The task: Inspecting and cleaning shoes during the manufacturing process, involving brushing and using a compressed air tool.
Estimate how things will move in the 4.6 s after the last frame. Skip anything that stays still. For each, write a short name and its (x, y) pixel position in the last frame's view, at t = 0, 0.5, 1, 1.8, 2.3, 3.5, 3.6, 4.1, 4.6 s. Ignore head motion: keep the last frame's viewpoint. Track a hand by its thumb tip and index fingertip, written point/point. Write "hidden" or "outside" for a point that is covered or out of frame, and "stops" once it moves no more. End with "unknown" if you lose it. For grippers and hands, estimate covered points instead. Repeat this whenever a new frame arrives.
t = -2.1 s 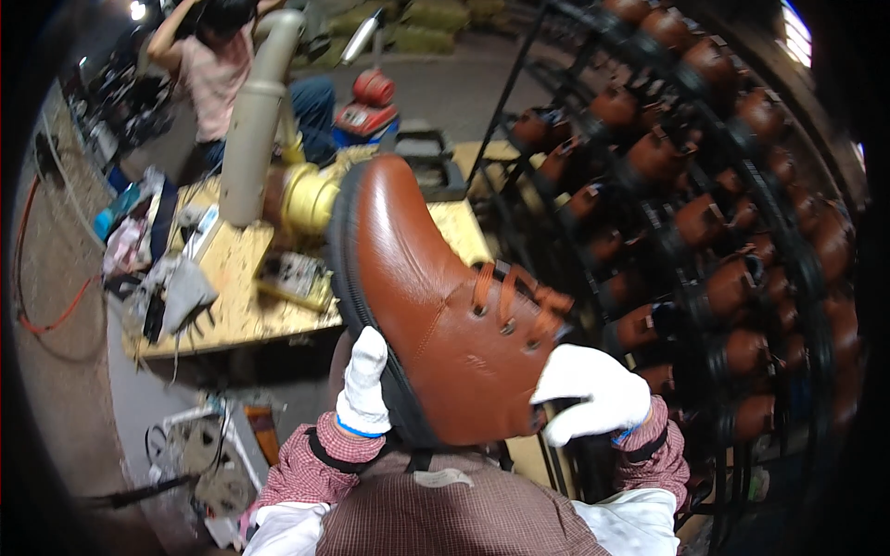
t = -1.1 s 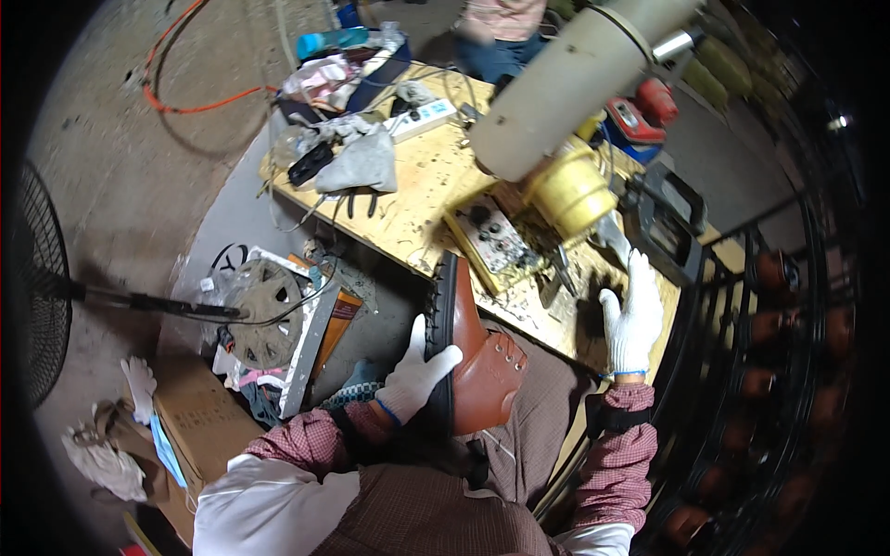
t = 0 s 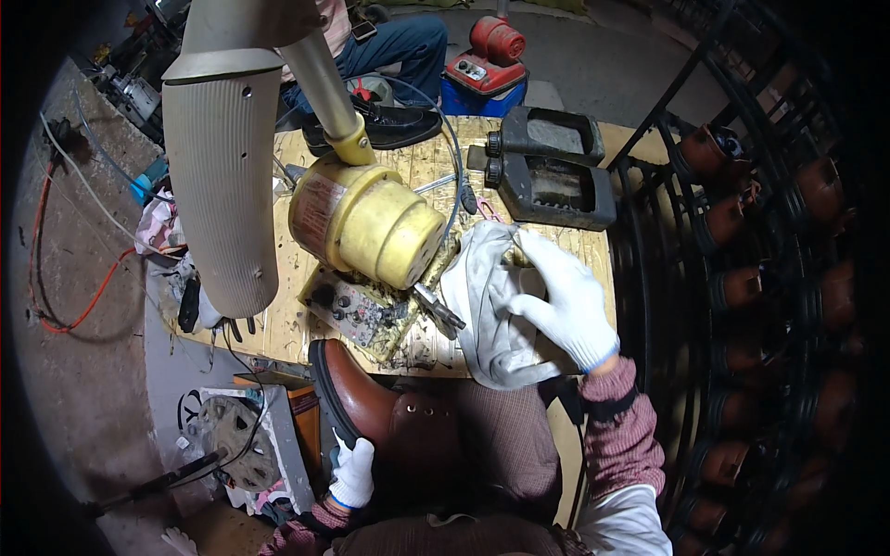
brown leather shoe: (389, 417) (395, 420) (395, 421) (403, 415) (399, 466) (427, 450) stops
light gray cloth: (494, 306) (486, 327) (163, 347) (170, 264) stops
pink thread snips: (489, 213) (489, 213) (489, 213) (504, 228) (440, 488) (429, 501) (426, 503) (423, 496) (426, 489)
left hand: (369, 447)/(347, 424) (404, 474)/(327, 393) (133, 382)/(123, 356) (388, 438)/(355, 398) (371, 440)/(376, 402) (401, 449)/(382, 399) (399, 456)/(380, 401) (399, 456)/(387, 407) (398, 459)/(378, 405)
right hand: (509, 312)/(508, 256) (498, 394)/(517, 300) (514, 287)/(525, 231) (508, 238)/(507, 223) (453, 503)/(438, 467) (424, 514)/(423, 483) (421, 514)/(420, 485) (419, 508)/(421, 484) (427, 504)/(424, 485)

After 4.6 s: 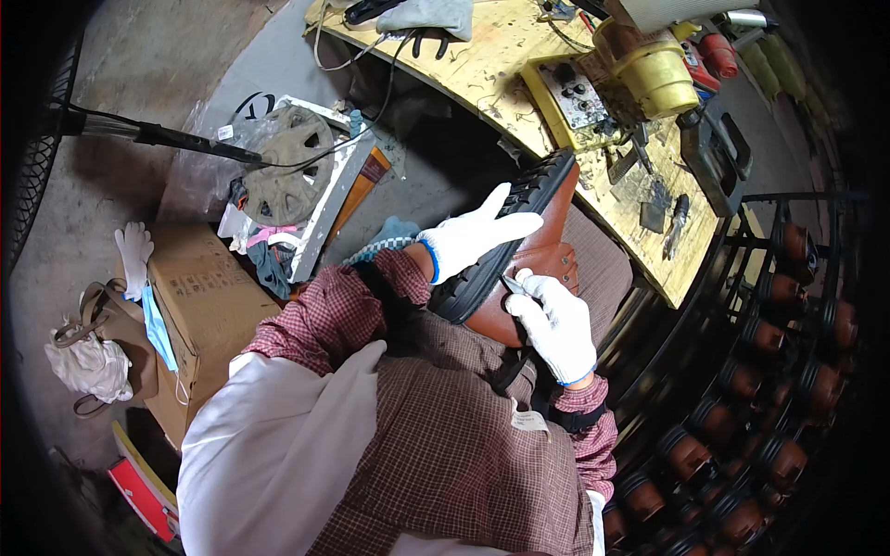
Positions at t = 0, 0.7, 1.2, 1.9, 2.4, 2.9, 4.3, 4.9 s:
brown leather shoe: (523, 259) (519, 253) (515, 208) hidden hidden hidden hidden hidden
pink thread snips: (516, 288) (509, 284) (657, 207) stops
left hand: (528, 236)/(507, 190) (521, 240)/(505, 187) (486, 176)/(529, 178) (678, 316)/(692, 273) (586, 231)/(587, 218) (519, 209)/(563, 196) unknown
right hand: (512, 301)/(519, 282) (515, 294)/(527, 276) (601, 326)/(635, 270) unknown

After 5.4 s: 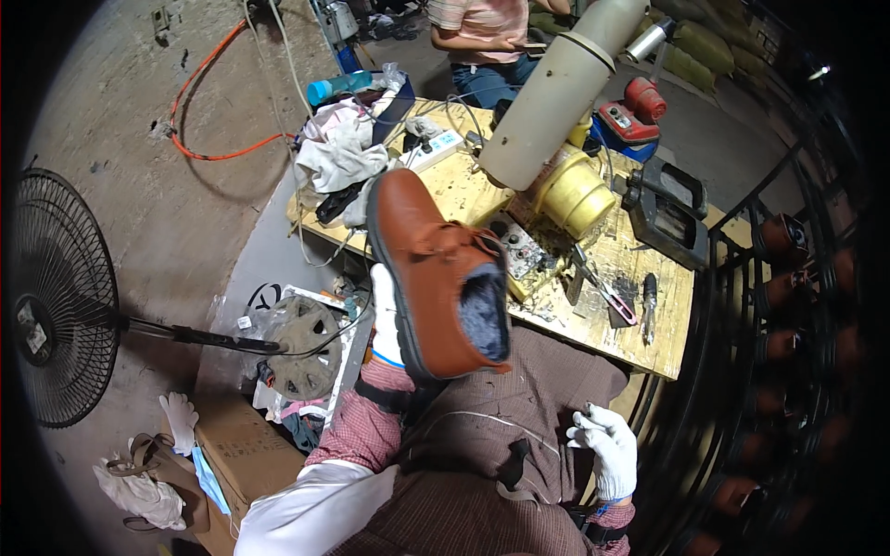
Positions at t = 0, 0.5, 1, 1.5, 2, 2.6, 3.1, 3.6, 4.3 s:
brown leather shoe: (435, 275) (472, 247) (447, 165) (457, 221) (446, 227) hidden hidden hidden hidden
brown leather shoe: hidden hidden hidden hidden hidden hidden hidden (853, 311) (456, 259)
left hand: (386, 267)/(438, 250) (431, 232)/(419, 213) (434, 160)/(380, 155) (442, 226)/(387, 209) (404, 203)/(395, 191) (629, 422)/(670, 287) (551, 336)/(568, 313) (598, 356)/(631, 347) (419, 280)/(443, 264)
right hand: (591, 432)/(592, 410) (588, 436)/(588, 417) (589, 386)/(588, 362) (496, 335)/(486, 321) (556, 418)/(578, 363) unknown

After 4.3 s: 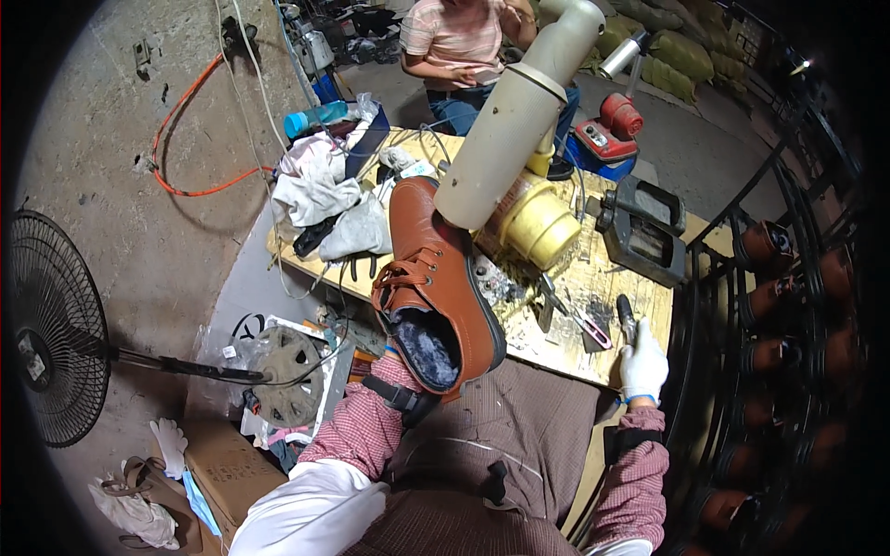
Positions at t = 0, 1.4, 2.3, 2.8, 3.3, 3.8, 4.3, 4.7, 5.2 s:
brown leather shoe: (434, 285) (434, 283) hidden hidden hidden (424, 320) (371, 299) (437, 294) (441, 262)
metal air tool with blue hose: (553, 297) (555, 299) (518, 403) (501, 459) (500, 465) (489, 461) (565, 324) (561, 310) (561, 310)
right hand: (630, 349)/(645, 318) (538, 322)/(556, 300) (495, 404)/(505, 397) (482, 460)/(494, 457) (485, 467)/(497, 459) (479, 465)/(488, 447) (556, 333)/(559, 322) (582, 359)/(599, 334) (603, 440)/(614, 418)

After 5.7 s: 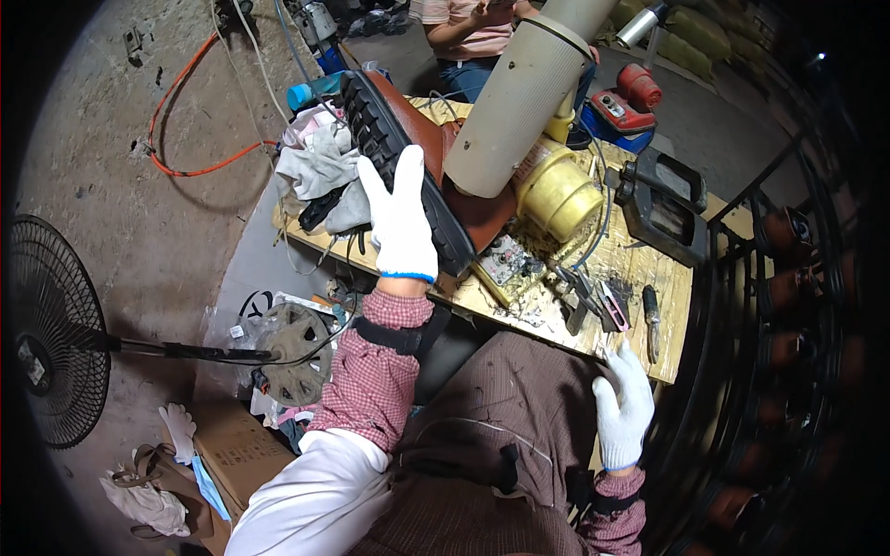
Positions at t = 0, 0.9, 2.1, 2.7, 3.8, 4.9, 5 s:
brown leather shoe: (431, 174) (420, 169) (463, 309) (430, 269) (432, 291) hidden hidden
small dark brush: (651, 321) (651, 313) (460, 325) (612, 317) (648, 320) stops
left hand: (409, 179)/(393, 151) (394, 170)/(362, 161) (414, 303)/(428, 284) (382, 255)/(381, 244) (371, 289)/(393, 267) (499, 325)/(505, 339) (510, 325)/(516, 340)
right hand: (601, 385)/(612, 357) (647, 330)/(657, 302) (481, 360)/(487, 311) (612, 354)/(627, 317) (543, 465)/(540, 445) unknown

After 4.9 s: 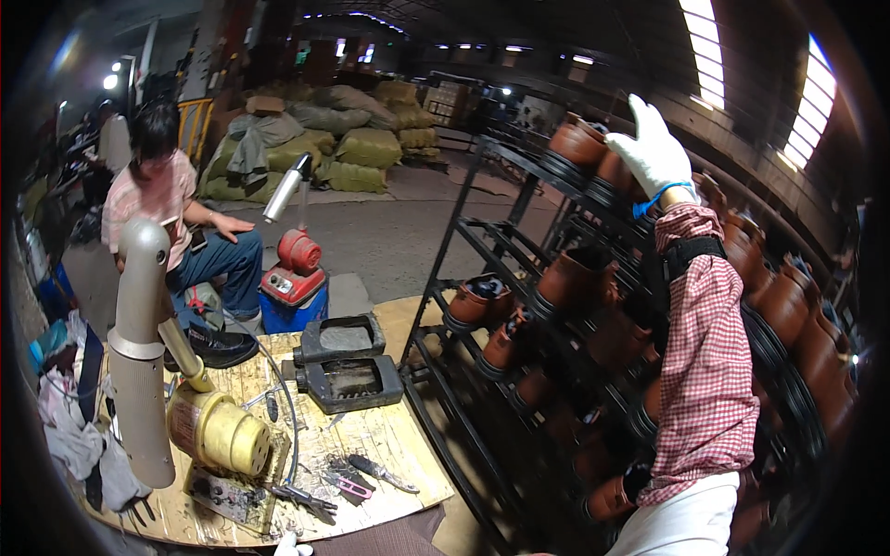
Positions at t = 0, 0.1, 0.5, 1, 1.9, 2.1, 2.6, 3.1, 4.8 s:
brown leather shoe: (612, 177) (634, 170) (511, 341) (242, 518) (205, 547) (215, 555) outside outside (158, 461)
small dark brush: (381, 473) (381, 473) (390, 463) (397, 454) outside outside outside outside (345, 505)
left hand: (285, 535)/(298, 543) (292, 532)/(307, 540) (335, 539)/(361, 510) (217, 536)/(228, 522) (196, 518)/(212, 514) (220, 539)/(229, 535) (206, 554)/(217, 537) (199, 540)/(213, 528) (146, 488)/(125, 478)
right hand: (614, 143)/(635, 106) (620, 155)/(645, 133) (524, 484)/(499, 454) (417, 472)/(411, 440) outside outside outside outside (232, 546)/(201, 531)

